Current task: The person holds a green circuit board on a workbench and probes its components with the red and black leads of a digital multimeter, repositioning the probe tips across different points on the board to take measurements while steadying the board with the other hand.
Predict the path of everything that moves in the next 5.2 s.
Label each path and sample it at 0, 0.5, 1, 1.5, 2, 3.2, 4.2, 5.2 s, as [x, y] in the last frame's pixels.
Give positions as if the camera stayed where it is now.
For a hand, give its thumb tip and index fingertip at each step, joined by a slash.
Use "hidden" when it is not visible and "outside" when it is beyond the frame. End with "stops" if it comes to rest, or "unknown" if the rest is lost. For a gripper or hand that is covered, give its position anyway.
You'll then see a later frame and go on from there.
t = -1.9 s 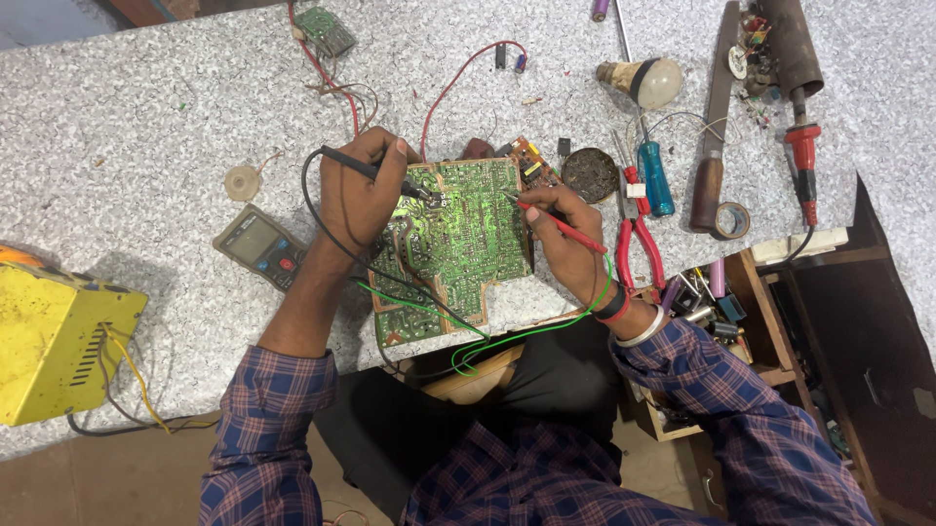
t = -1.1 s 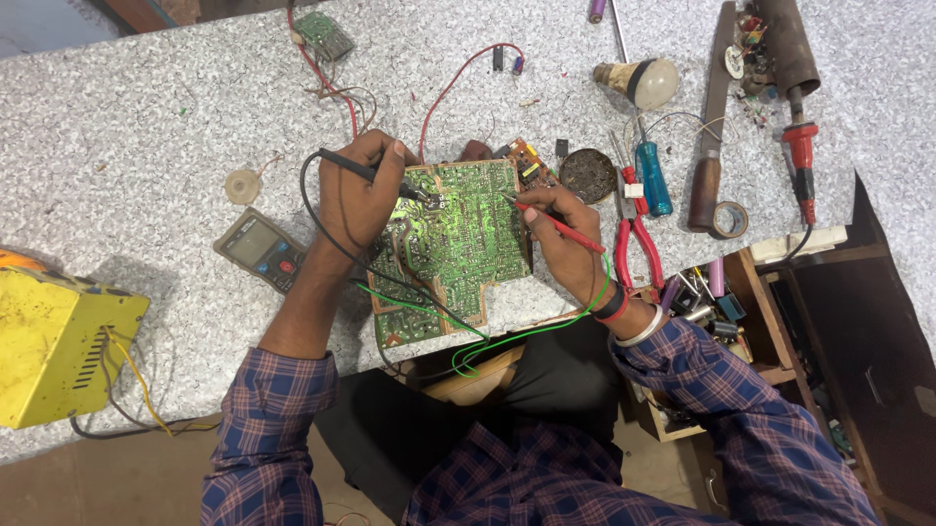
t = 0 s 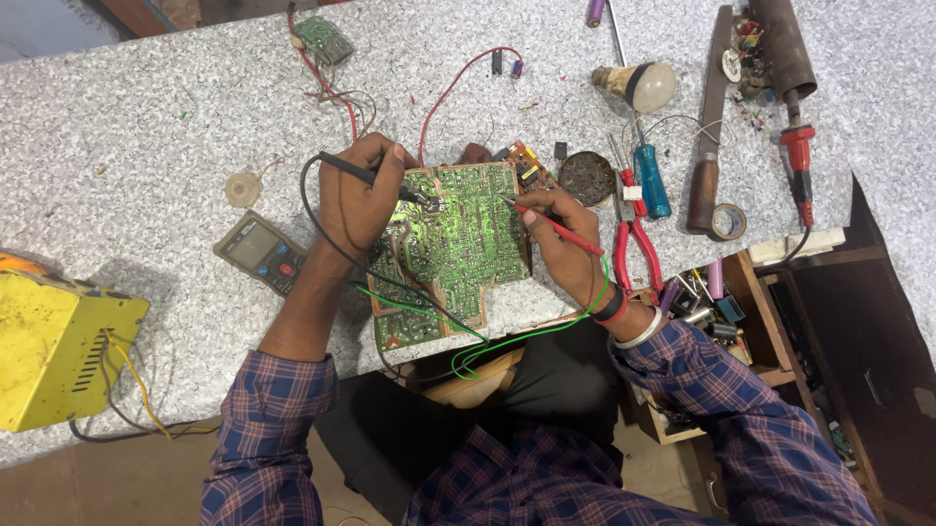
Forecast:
black multimeter probe: [371, 178] [371, 178] [371, 178] [371, 178] [372, 177] [371, 178] [370, 179] [352, 186]

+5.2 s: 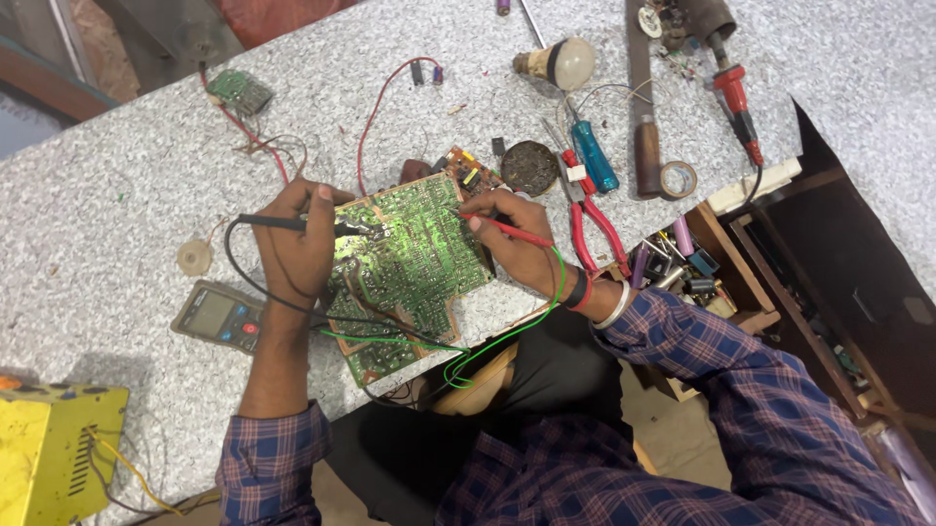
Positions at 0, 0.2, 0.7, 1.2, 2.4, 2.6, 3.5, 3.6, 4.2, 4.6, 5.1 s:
red multimeter probe: [506, 228] [506, 229] [507, 225] [511, 222] [511, 223] [511, 221] [505, 212] [507, 213] [487, 246] stops
black multimeter probe: [301, 225] [300, 225] [304, 223] [312, 216] [313, 218] [313, 218] [317, 204] [319, 205] [314, 212] [314, 218] [303, 229]
right hand: [472, 222]/[465, 210] [471, 222]/[464, 210] [474, 220]/[466, 209] [477, 215]/[469, 207] [478, 215]/[471, 206] [477, 215]/[469, 205] [476, 205]/[469, 194] [475, 205]/[468, 194] [463, 238]/[454, 224] stops

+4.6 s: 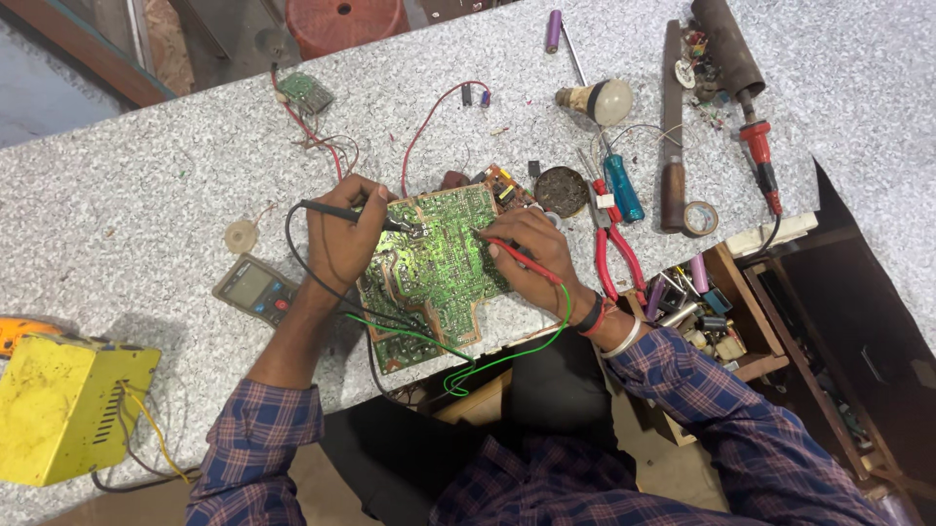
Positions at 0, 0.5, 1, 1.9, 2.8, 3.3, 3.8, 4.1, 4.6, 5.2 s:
red multimeter probe: [519, 257] [518, 259] [504, 263] [529, 259] [568, 261] [578, 266] [579, 268] [576, 270] [571, 275] [557, 244]
black multimeter probe: [355, 218] [345, 227] [317, 238] [332, 247] [345, 251] stops
left hand: [383, 190]/[385, 199] [376, 201]/[377, 206] [351, 207]/[356, 215] [370, 216]/[370, 224] [377, 218]/[383, 230] stops
right hand: [491, 249]/[486, 234] [489, 250]/[481, 235] [476, 254]/[469, 239] [502, 251]/[513, 238] [542, 247]/[536, 243] [554, 250]/[542, 253] [555, 253]/[541, 259] [553, 255]/[538, 265] [552, 258]/[538, 266] [525, 237]/[531, 224]

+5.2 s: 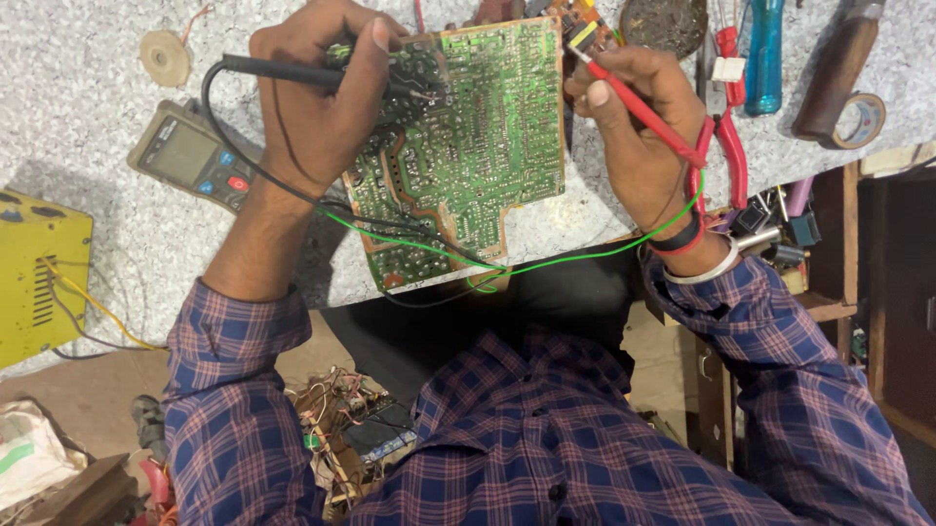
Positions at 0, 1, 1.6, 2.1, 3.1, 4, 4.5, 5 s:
red multimeter probe: [635, 104] [642, 146] [650, 146] [643, 147] [619, 152] [620, 142] [635, 140] [635, 144]
left hand: [374, 27]/[390, 41] [374, 30]/[387, 52] [374, 33]/[385, 52] stops
right hand: [591, 85]/[604, 65] [579, 118]/[576, 118] [597, 121]/[617, 100] [578, 126]/[598, 106] [569, 134]/[596, 110] [582, 119]/[593, 81] [603, 112]/[592, 98] [606, 119]/[616, 75]

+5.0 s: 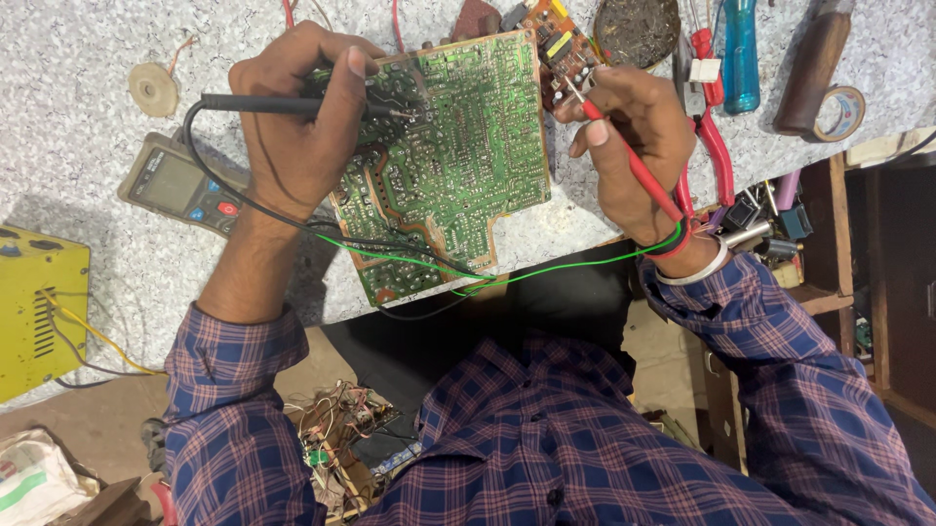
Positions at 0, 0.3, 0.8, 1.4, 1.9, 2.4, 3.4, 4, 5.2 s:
red multimeter probe: [623, 148] [612, 149] [624, 138] [605, 151] [620, 143] [630, 139] [611, 138] [614, 139] [597, 123]
left hand: [352, 56]/[366, 72] [354, 57]/[367, 73] [358, 47]/[366, 61] [353, 37]/[362, 51] [353, 34]/[363, 49] [355, 37]/[364, 55] [359, 42]/[370, 60] [363, 44]/[374, 57] [367, 43]/[375, 53]
right hand: [593, 124]/[600, 81] [574, 130]/[588, 104] [583, 113]/[579, 87] [543, 129]/[556, 111] [566, 117]/[587, 89] [595, 114]/[623, 67] [551, 120]/[567, 101] [553, 117]/[565, 109] [565, 108]/[560, 85]

